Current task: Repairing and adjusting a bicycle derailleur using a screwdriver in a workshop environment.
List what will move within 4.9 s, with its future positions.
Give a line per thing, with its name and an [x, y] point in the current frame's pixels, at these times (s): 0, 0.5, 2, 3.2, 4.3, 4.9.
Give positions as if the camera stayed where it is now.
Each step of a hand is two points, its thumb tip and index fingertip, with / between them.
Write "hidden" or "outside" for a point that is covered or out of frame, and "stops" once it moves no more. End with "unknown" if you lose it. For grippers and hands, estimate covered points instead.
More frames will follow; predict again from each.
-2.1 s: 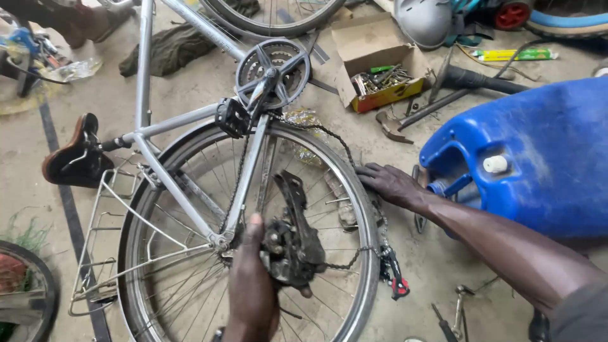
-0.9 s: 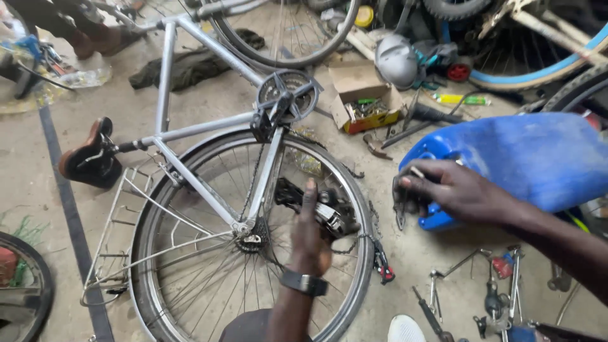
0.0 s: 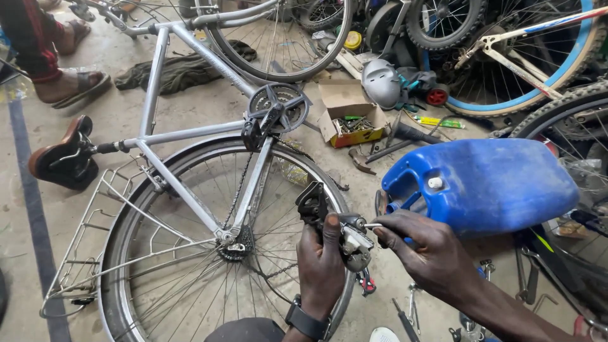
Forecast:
dirty black and silver rear derailleur: [340, 228] [341, 231] [323, 232] [348, 260] stops
L-shaped Allen key: [374, 226] [371, 232] hidden [369, 247] [371, 261] [387, 235]
left hand: [333, 218]/[340, 235] [347, 227]/[343, 237] [322, 232]/[327, 211] [365, 262]/[343, 244] [354, 253]/[341, 243] [371, 262]/[348, 236]
right hand: [379, 236]/[372, 221] [373, 244]/[370, 232] [348, 279]/[359, 275] [347, 313]/[343, 298] [368, 328]/[377, 324] [394, 233]/[384, 215]

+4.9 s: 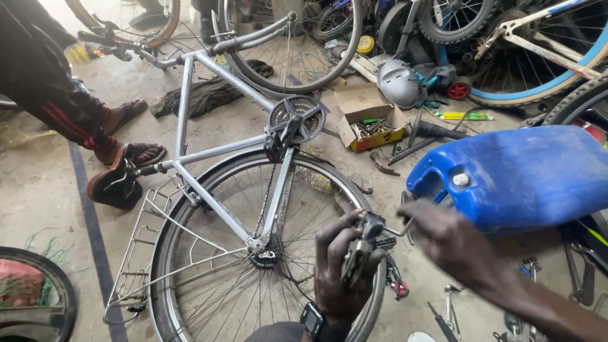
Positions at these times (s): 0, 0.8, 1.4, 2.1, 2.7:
dirty black and silver rear derailleur: [362, 247] [362, 236] [342, 218] [402, 230] [404, 239]
L-shaped Allen key: [404, 228] hidden hidden [458, 224] hidden
left hand: [382, 252]/[359, 229] [372, 234]/[355, 216] [347, 221]/[334, 206] [411, 246]/[403, 212] [443, 257]/[421, 237]
right hand: [411, 226]/[399, 209] [394, 258]/[400, 268] [377, 252]/[376, 237] [478, 217]/[464, 205] [432, 225]/[422, 210]

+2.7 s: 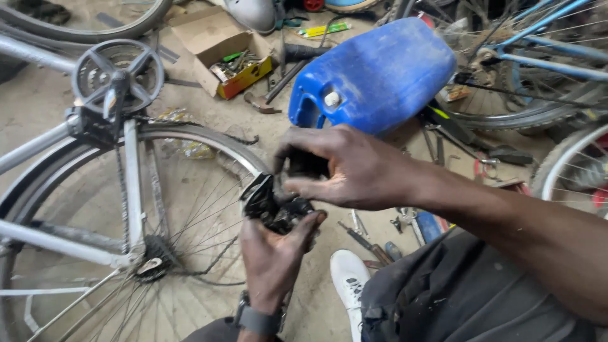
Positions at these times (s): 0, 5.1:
dirty black and silver rear derailleur: [275, 206] [165, 232]
left hand: [320, 211]/[294, 195] [160, 212]/[142, 210]
right hand: [290, 188]/[274, 172] [186, 208]/[184, 205]

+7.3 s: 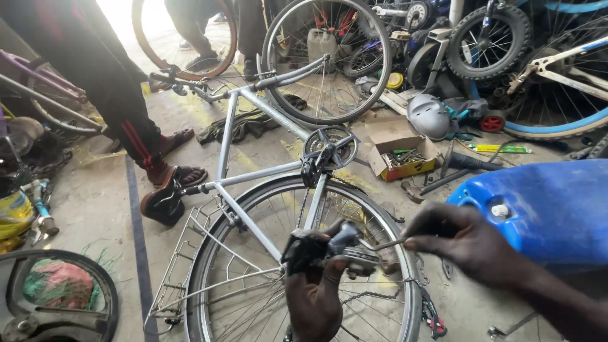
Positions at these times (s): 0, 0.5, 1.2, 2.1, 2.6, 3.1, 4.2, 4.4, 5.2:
dirty black and silver rear derailleur: [328, 252] [358, 259] [365, 268] [374, 267] [371, 269] [371, 268] [384, 262] stops
L-shaped Allen key: [389, 244] [399, 249] [384, 264] hidden hidden hidden hidden hidden hidden
left hand: [345, 258]/[331, 239] [368, 262]/[352, 247] [362, 262]/[359, 254] [370, 272]/[341, 256] [362, 272]/[348, 258] [354, 260]/[351, 253] [361, 266]/[351, 260] [363, 266]/[349, 257] [372, 263]/[345, 249]
right hand: [408, 249]/[407, 241] [416, 254]/[404, 237] [378, 310]/[365, 274] [393, 276]/[367, 254] [387, 278]/[364, 254] [393, 279]/[365, 264] [409, 265]/[402, 297] [407, 268]/[383, 283] [391, 266]/[374, 276]

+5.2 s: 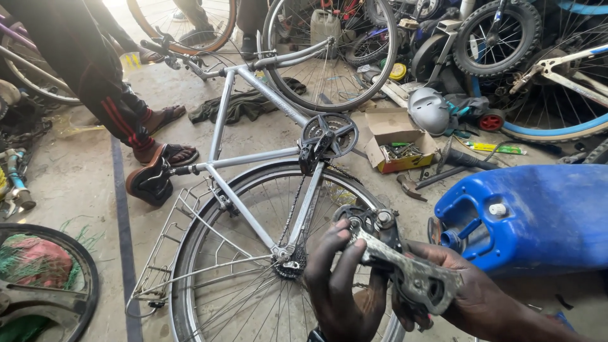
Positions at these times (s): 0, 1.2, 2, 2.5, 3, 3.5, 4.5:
dirty black and silver rear derailleur: [394, 256] [397, 267] [417, 258] [417, 269] [420, 273] [416, 276] [400, 304]
left hand: [386, 259]/[360, 243] [389, 252]/[364, 236] [418, 276]/[393, 219] [422, 293]/[399, 229] [427, 301]/[401, 227] [431, 306]/[405, 230] [416, 315]/[408, 292]
right hand: [401, 262]/[380, 272] [405, 261]/[377, 252] [432, 248]/[408, 255] [424, 254]/[406, 270] [425, 254]/[402, 250] [435, 223]/[417, 223] [445, 283]/[444, 288]

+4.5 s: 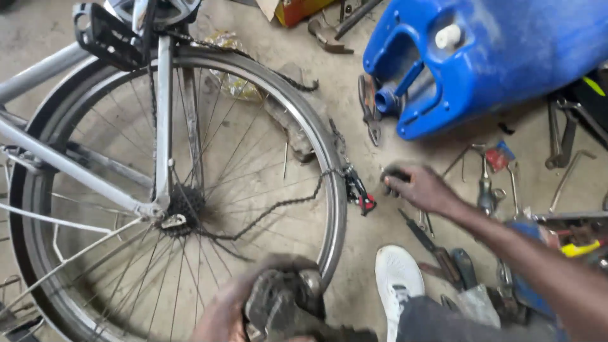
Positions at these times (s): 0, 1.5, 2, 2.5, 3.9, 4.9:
dirty black and silver rear derailleur: [290, 309] hidden hidden [394, 250] [431, 263] [420, 264]
dark-handled screwdriver: [485, 190] [485, 190] [485, 190] [491, 176] [540, 233] [505, 234]
right hand: [381, 178]/[381, 182] [450, 242]/[441, 239] [449, 239]/[441, 238] [502, 185]/[505, 176] [575, 242]/[509, 225] [470, 228]/[457, 231]

